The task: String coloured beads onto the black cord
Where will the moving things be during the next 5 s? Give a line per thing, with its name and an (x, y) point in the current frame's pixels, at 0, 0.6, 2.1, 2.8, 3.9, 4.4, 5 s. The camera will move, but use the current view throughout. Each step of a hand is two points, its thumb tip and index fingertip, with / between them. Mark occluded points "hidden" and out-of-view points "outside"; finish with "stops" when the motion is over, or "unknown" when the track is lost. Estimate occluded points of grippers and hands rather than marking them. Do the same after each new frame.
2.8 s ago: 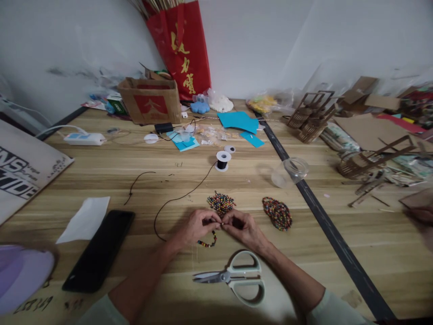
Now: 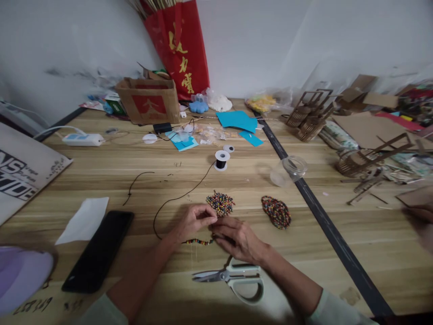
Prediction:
partly strung strand of coloured beads: (205, 242) (212, 246) stops
left hand: (218, 220)/(214, 222) (218, 221)/(216, 223) (219, 222)/(215, 224) (218, 224)/(216, 225) (217, 227)/(218, 230) stops
right hand: (217, 240)/(209, 236) (229, 223)/(226, 225) (235, 214)/(232, 214) (225, 227)/(226, 227) stops

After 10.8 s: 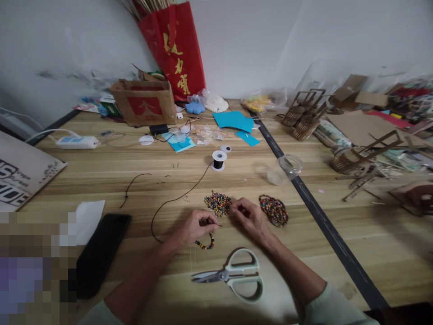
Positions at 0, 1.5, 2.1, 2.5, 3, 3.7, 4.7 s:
right hand: (233, 210)/(233, 212) (227, 222)/(227, 223) (222, 227)/(225, 227) (221, 227)/(224, 228) (222, 228)/(224, 228) (230, 218)/(227, 218) (224, 223)/(224, 226)

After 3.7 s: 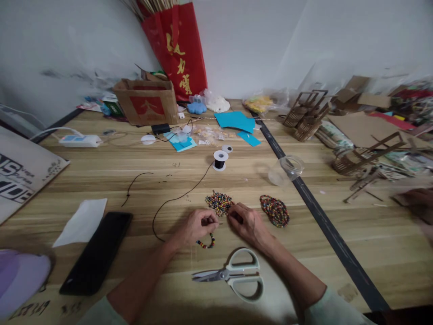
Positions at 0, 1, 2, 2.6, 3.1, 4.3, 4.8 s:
right hand: (231, 217)/(228, 218) (225, 223)/(225, 226) (222, 226)/(224, 227) stops

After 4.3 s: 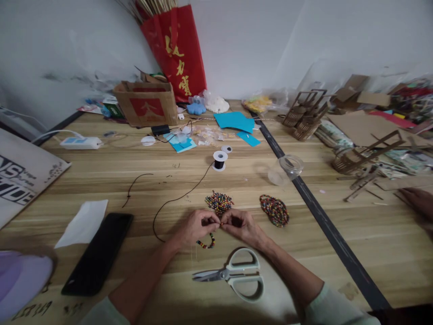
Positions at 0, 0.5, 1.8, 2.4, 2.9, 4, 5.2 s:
right hand: (220, 226)/(222, 227) (220, 226)/(223, 228) (222, 223)/(223, 226) (221, 225)/(223, 229) (221, 225)/(223, 229) (234, 206)/(235, 210) (228, 216)/(225, 218)

